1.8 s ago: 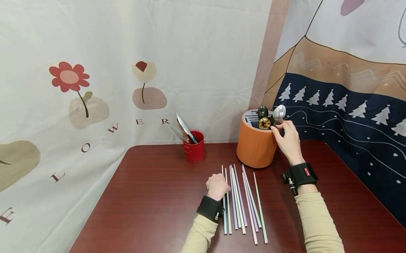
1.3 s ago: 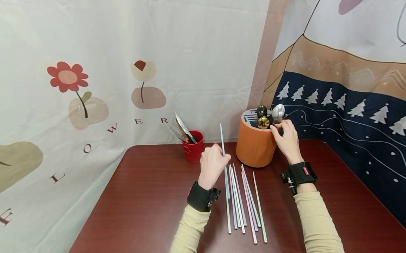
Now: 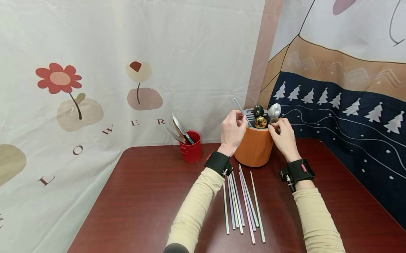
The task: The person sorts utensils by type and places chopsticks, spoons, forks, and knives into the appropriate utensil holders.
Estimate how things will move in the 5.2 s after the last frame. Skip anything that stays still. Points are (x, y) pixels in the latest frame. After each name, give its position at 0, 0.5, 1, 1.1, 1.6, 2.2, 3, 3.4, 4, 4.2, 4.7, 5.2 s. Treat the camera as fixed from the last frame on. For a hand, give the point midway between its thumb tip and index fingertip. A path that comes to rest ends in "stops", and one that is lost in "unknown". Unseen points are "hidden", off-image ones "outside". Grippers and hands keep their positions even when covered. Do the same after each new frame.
light blue chopstick: (244, 114) (248, 118) (249, 122) (249, 122) (249, 122) (249, 122) (249, 122) (249, 122) hidden hidden hidden hidden
pale green chopstick: (225, 201) (225, 201) (225, 201) (225, 201) (225, 201) (225, 201) (225, 169) (227, 127) (236, 108) (241, 113) (247, 118) (250, 122)
left hand: (246, 115) (248, 123) (239, 143) (236, 148) (229, 167) (225, 186) (225, 160) (227, 125) (238, 108) (242, 111) (248, 119) (245, 132)

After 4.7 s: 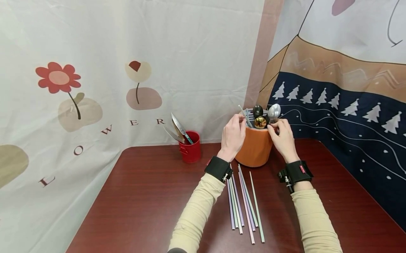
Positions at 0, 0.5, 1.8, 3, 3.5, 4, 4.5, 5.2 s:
lavender chopstick: (230, 197) (230, 197) (229, 199) (233, 137) (238, 120) (241, 116) (246, 120) hidden
left hand: (247, 119) (245, 132) (228, 185) (232, 135) (236, 120) (240, 114) (242, 116) (235, 141)

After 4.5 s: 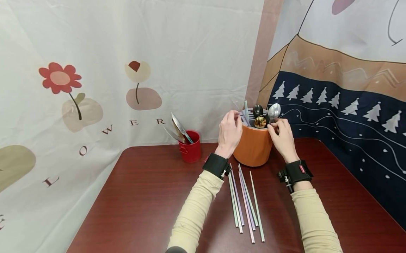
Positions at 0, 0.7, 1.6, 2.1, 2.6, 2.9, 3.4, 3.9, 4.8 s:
pale green chopstick: (232, 195) (232, 195) (232, 195) (231, 197) (229, 196) (229, 170) (238, 127) (245, 116) (249, 121)
left hand: (242, 116) (235, 140) (229, 179) (229, 185) (230, 184) (229, 162) (239, 127) (246, 117) (246, 127)

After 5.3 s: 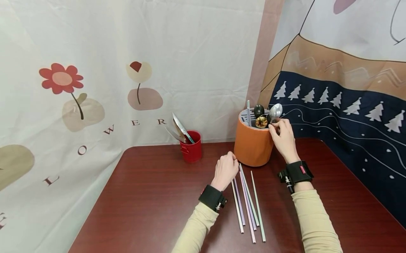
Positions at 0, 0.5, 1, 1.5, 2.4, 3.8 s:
pale peach chopstick: (236, 200) (236, 200) (235, 200) (236, 202) (231, 190) (243, 119)
left hand: (237, 161) (231, 185) (232, 188) (234, 188) (232, 178) (245, 119)

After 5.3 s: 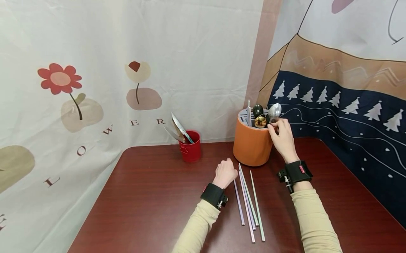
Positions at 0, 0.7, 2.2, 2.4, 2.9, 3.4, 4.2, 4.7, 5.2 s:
lavender chopstick: (237, 194) (236, 194) (239, 118) (239, 113) (244, 113) (247, 116) (254, 120) stops
left hand: (234, 170) (235, 185) (241, 118) (241, 113) (245, 112) (250, 117) (245, 150) (238, 183) (241, 192)

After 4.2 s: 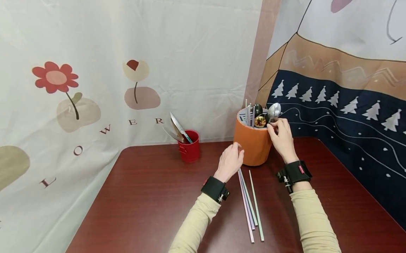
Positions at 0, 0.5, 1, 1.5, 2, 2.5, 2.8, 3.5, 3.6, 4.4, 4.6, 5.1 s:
pink chopstick: (246, 207) (246, 207) (246, 207) (245, 206) (233, 208) (229, 195) (227, 176) (236, 125) (237, 121) (247, 115) hidden hidden
left hand: (244, 150) (237, 183) (240, 192) (241, 193) (238, 196) (232, 187) (229, 170) (240, 125) (243, 122) (250, 116) (251, 120) (244, 143)

